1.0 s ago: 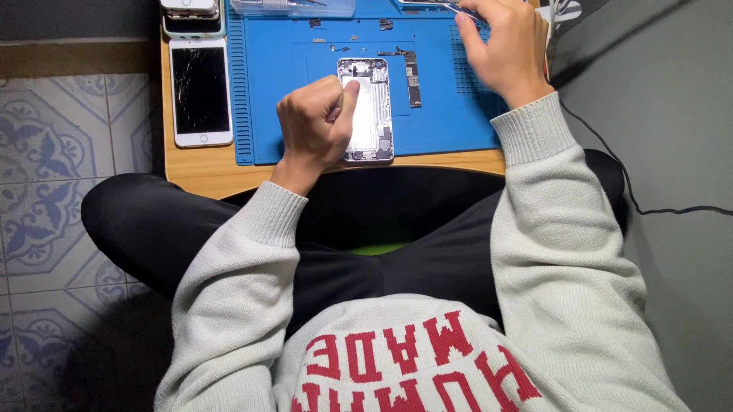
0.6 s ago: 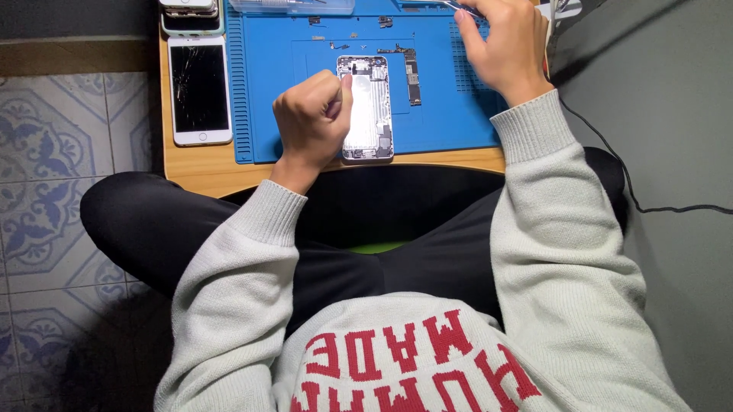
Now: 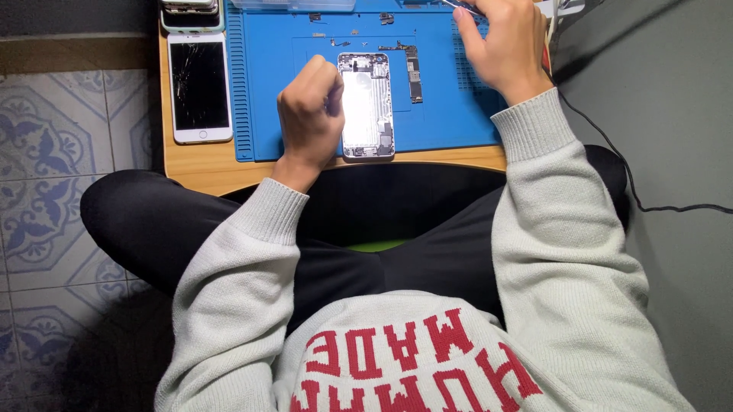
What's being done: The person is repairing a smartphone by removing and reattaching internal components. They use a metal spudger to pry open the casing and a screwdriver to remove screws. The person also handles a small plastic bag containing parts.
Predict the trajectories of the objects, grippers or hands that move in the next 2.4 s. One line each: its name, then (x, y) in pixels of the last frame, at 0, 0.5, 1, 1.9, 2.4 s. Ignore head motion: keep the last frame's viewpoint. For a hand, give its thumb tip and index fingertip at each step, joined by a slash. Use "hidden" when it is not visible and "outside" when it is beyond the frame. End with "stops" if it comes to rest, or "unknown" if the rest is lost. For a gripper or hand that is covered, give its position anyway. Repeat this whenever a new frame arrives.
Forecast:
metal tweezers: (462, 7) (459, 7) (459, 9) (457, 9) (398, 26)
left hand: (327, 80)/(329, 100) (321, 80)/(331, 96) (328, 75)/(331, 97) (338, 94)/(334, 119) (343, 91)/(331, 121)
right hand: (457, 8)/(464, 5) (454, 9)/(467, 16) (453, 10)/(465, 19) (452, 10)/(467, 18) (398, 26)/(397, 19)

